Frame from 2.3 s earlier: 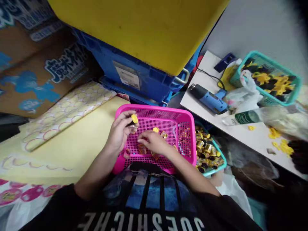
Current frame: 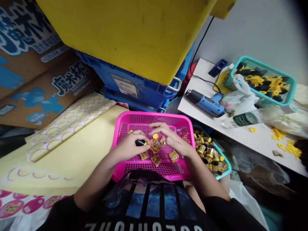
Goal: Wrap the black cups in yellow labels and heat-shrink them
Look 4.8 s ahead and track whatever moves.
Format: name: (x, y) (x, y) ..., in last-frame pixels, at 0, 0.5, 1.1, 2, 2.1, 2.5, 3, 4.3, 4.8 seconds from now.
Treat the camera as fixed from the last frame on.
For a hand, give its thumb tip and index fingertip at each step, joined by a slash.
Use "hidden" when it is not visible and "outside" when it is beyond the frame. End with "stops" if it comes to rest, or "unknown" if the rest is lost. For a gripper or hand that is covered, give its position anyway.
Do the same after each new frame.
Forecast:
black cup with yellow lid: (141, 142) (142, 135) (144, 131) (144, 133) (144, 134) (145, 134) (144, 134) (147, 144) (146, 140)
yellow label sleeve: (155, 145) (154, 132) (156, 128) (156, 130) (156, 131) (157, 133) (156, 133) (161, 147) (160, 146)
left hand: (149, 146)/(151, 146) (143, 135)/(148, 129) (148, 134)/(148, 125) (149, 134)/(149, 127) (149, 134)/(149, 128) (148, 134)/(148, 130) (149, 133)/(148, 130) (151, 149)/(154, 142) (152, 146)/(153, 137)
right hand: (165, 138)/(150, 137) (155, 132)/(159, 138) (158, 127)/(154, 130) (151, 137)/(152, 133) (152, 139)/(153, 135) (151, 142)/(152, 136) (150, 139)/(152, 135) (158, 141)/(157, 141) (159, 140)/(157, 140)

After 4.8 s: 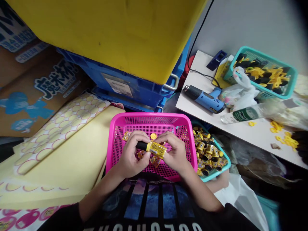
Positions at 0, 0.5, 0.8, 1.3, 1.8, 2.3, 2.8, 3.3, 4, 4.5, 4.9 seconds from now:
black cup with yellow lid: (143, 146) (142, 146) (142, 151) (142, 149) (141, 141) (141, 142) (143, 147) (141, 144) (139, 143) (133, 143) (133, 147)
yellow label sleeve: (158, 150) (157, 150) (158, 153) (157, 153) (150, 138) (150, 137) (152, 141) (148, 138) (145, 139) (146, 140) (146, 143)
left hand: (149, 151)/(150, 144) (148, 149)/(150, 144) (148, 155)/(149, 149) (148, 154)/(149, 146) (143, 135)/(143, 131) (142, 134)/(143, 133) (147, 138)/(145, 138) (144, 134)/(143, 136) (138, 137)/(139, 137) (139, 146)/(139, 137) (138, 150)/(138, 140)
right hand: (156, 145)/(155, 146) (155, 145)/(153, 145) (154, 149)/(153, 147) (155, 149)/(149, 147) (157, 140)/(154, 128) (149, 143)/(150, 144) (147, 151)/(148, 148) (143, 147)/(144, 142) (140, 146)/(141, 142) (144, 153)/(142, 147) (143, 158)/(141, 151)

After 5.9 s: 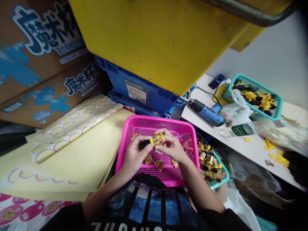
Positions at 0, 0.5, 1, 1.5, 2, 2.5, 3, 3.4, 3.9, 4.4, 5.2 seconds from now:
black cup with yellow lid: (146, 144) (147, 145) (150, 148) (149, 147) (149, 143) (147, 144) (150, 146) (153, 152) (155, 156) (152, 148) (151, 146)
yellow label sleeve: (158, 139) (159, 142) (160, 146) (160, 147) (157, 139) (157, 143) (163, 144) (166, 153) (169, 160) (164, 146) (158, 145)
left hand: (151, 144)/(150, 139) (153, 146)/(152, 140) (156, 149)/(150, 141) (159, 149)/(156, 132) (150, 139)/(151, 132) (153, 143)/(151, 132) (154, 146)/(151, 129) (159, 157)/(156, 132) (164, 166)/(157, 134) (157, 149)/(152, 129) (150, 144)/(150, 126)
right hand: (154, 149)/(155, 145) (156, 149)/(158, 134) (156, 156)/(153, 145) (156, 156)/(149, 145) (163, 145)/(166, 137) (154, 151)/(158, 147) (158, 163)/(172, 137) (156, 164)/(155, 148) (161, 171)/(161, 149) (151, 160)/(152, 143) (150, 153)/(149, 137)

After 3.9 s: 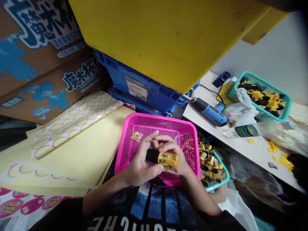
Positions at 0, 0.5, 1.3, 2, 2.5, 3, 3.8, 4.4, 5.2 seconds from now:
black cup with yellow lid: (154, 156) (151, 147) (151, 145) (155, 151) (154, 144) (159, 142) (182, 147) (188, 153) (220, 155)
yellow label sleeve: (168, 161) (164, 146) (158, 144) (163, 153) (153, 145) (158, 143) (183, 146) (189, 153) (220, 155)
left hand: (163, 167)/(156, 133) (156, 149)/(152, 128) (149, 143)/(150, 124) (155, 154)/(155, 127) (148, 142)/(149, 124) (150, 139)/(155, 126) (180, 152)/(178, 145) (184, 155)/(177, 147) (170, 140)/(163, 134)
right hand: (159, 172)/(160, 150) (150, 159)/(152, 142) (149, 153)/(149, 136) (152, 163)/(152, 148) (146, 154)/(144, 140) (151, 152)/(148, 141) (183, 154)/(166, 150) (187, 163)/(185, 147) (216, 151)/(218, 149)

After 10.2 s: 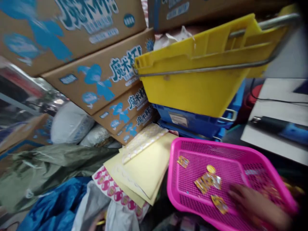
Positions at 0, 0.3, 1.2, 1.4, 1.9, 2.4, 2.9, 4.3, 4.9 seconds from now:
black cup with yellow lid: hidden hidden (237, 170) (244, 166) (265, 192) (244, 183) (238, 166) (224, 175) (219, 183)
yellow label sleeve: (208, 180) (208, 180) (208, 180) (208, 180) (218, 173) (221, 165) (216, 167) (209, 166) (212, 188)

